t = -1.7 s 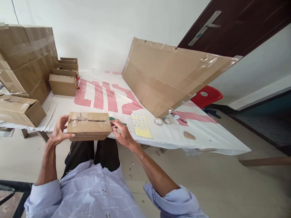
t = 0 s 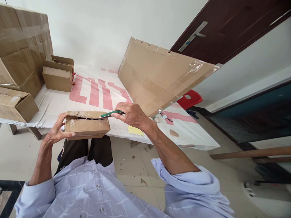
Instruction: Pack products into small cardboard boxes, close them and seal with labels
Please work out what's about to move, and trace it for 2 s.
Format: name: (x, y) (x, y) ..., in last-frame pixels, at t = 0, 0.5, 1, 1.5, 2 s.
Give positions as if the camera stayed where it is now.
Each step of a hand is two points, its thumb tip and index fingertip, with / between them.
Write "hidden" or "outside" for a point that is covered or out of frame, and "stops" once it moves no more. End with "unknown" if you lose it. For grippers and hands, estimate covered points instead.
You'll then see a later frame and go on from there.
green utility knife: (111, 113) (116, 115) (127, 109) (116, 113) (114, 116)
right hand: (112, 113)/(117, 116) (114, 114)/(120, 115) (129, 109)/(130, 113) (117, 113)/(121, 114) (116, 118)/(116, 118)

